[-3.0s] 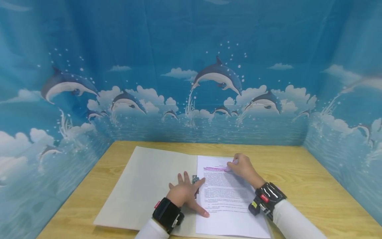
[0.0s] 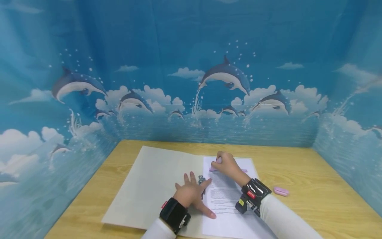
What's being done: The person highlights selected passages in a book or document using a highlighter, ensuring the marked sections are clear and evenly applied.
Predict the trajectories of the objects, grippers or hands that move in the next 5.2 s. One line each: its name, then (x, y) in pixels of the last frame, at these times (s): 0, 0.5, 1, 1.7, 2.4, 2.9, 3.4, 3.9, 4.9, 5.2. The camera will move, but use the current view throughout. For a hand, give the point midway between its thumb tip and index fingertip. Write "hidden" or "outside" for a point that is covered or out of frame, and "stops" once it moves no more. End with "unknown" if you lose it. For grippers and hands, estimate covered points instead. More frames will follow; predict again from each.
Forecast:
light purple highlighter: (217, 163) (217, 162) (218, 163) (222, 163) (229, 164) (234, 164) (239, 164) (245, 165) (251, 166) (253, 166)
right hand: (214, 164) (214, 163) (215, 164) (219, 164) (226, 164) (231, 165) (237, 165) (241, 165) (248, 166) (250, 166)

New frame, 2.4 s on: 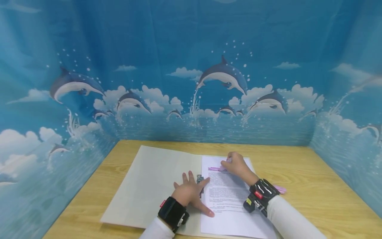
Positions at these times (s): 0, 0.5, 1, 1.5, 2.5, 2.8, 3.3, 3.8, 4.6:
light purple highlighter: (227, 163) (232, 163) (237, 163) (243, 164) (249, 165) (251, 165) (255, 165) (252, 162) (214, 162)
right hand: (224, 164) (229, 164) (234, 164) (239, 164) (246, 165) (248, 165) (252, 165) (248, 162) (211, 163)

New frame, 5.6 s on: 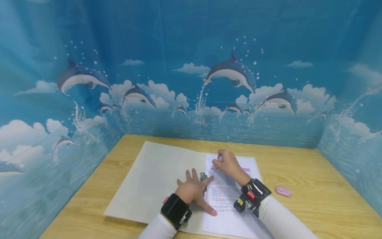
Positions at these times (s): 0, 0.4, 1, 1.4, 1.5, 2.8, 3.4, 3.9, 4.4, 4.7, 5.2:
light purple highlighter: (218, 161) (220, 161) (224, 162) (228, 162) (230, 162) (247, 165) (244, 161) (224, 164) stops
right hand: (215, 162) (216, 162) (221, 163) (225, 163) (227, 163) (244, 165) (239, 162) (220, 165) (217, 167) stops

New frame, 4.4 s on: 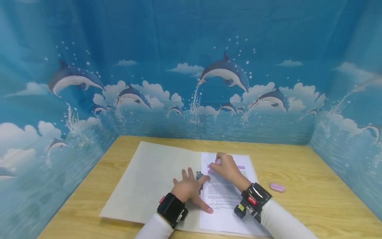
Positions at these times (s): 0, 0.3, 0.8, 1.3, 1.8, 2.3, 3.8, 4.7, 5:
light purple highlighter: (216, 164) (216, 164) (217, 163) (219, 163) (223, 164) (228, 164) (245, 167) (255, 167) (257, 167)
right hand: (213, 165) (213, 165) (213, 165) (215, 165) (219, 165) (225, 166) (242, 167) (252, 168) (254, 168)

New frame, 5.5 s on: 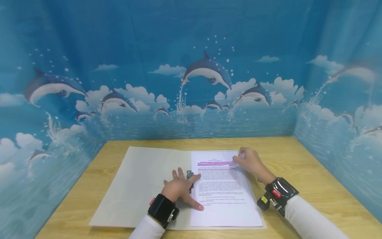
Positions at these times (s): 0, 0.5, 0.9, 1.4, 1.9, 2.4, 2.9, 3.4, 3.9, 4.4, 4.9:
light purple highlighter: (239, 159) (209, 162) (205, 162) (205, 162) (205, 163) (206, 162) (208, 163) (211, 163) (215, 163) (220, 163) (224, 163)
right hand: (234, 160) (206, 162) (202, 163) (202, 164) (202, 164) (203, 164) (205, 164) (209, 164) (212, 164) (217, 164) (221, 164)

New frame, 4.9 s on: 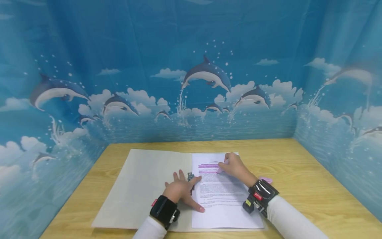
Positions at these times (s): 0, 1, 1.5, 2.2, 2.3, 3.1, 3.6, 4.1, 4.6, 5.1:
light purple highlighter: (224, 165) (232, 164) (238, 164) (243, 164) (243, 164) (239, 159) (211, 163) (205, 164) stops
right hand: (221, 166) (229, 165) (235, 165) (239, 164) (240, 164) (235, 161) (208, 164) (202, 166) stops

